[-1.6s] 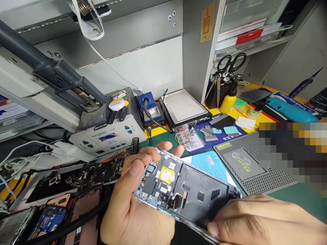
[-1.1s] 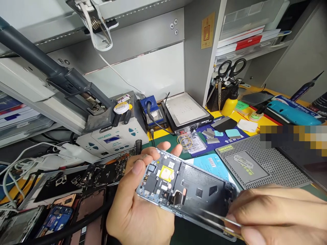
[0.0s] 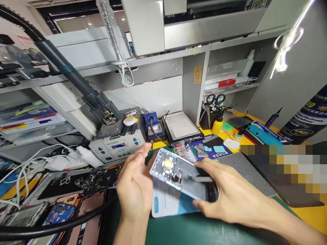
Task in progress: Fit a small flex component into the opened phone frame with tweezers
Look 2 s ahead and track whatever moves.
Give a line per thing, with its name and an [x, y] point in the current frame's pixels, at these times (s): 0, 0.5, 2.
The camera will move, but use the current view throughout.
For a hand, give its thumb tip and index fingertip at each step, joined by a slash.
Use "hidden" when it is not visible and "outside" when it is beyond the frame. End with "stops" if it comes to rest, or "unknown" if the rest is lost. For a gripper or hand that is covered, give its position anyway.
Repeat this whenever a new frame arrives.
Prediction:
opened light-blue phone frame: [183, 177] [190, 157] [189, 157]
left hand: [140, 154]/[146, 153] [157, 179]/[155, 175] [159, 182]/[156, 174]
right hand: [196, 197]/[193, 168] [200, 178]/[197, 155] [198, 180]/[196, 160]

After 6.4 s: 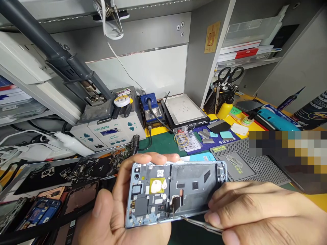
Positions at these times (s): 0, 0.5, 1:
left hand: [96, 190]/[142, 166] [106, 185]/[142, 158] [97, 185]/[142, 162]

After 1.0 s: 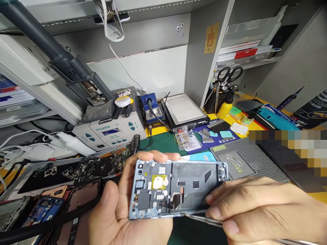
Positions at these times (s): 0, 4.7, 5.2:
opened light-blue phone frame: [179, 189] [188, 187] [187, 184]
metal tweezers: [219, 224] [219, 228] [257, 213]
left hand: [100, 181]/[143, 160] [116, 178]/[154, 158] [127, 162]/[157, 155]
right hand: outside/[222, 234] outside/[226, 236] [218, 227]/[213, 222]

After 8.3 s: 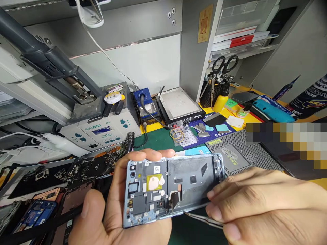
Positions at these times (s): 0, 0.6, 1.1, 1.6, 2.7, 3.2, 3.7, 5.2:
opened light-blue phone frame: [176, 189] [175, 188] [176, 189] [110, 173] hidden hidden hidden [168, 165]
metal tweezers: [220, 225] [220, 226] [219, 226] [269, 156] hidden hidden hidden hidden
left hand: [81, 204]/[128, 161] [85, 198]/[132, 161] [85, 196]/[139, 162] outside/[41, 176] unknown
right hand: outside/[223, 240] [230, 233]/[221, 234] outside/[218, 244] [233, 136]/[247, 169] [152, 196]/[146, 184] [141, 179]/[137, 164] unknown

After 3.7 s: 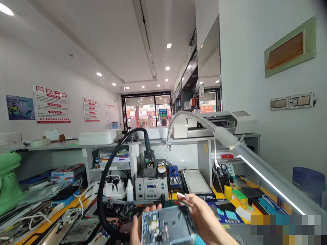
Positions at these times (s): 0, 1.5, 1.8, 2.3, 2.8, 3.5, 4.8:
opened light-blue phone frame: [168, 227] [185, 208] [184, 209] [183, 209] [183, 209] [183, 207] [180, 206]
right hand: [185, 191]/[180, 198] [197, 222]/[192, 220] [197, 224]/[191, 221] [199, 224]/[191, 223] [199, 224]/[191, 223] [200, 220]/[195, 221] [191, 226]/[186, 219]

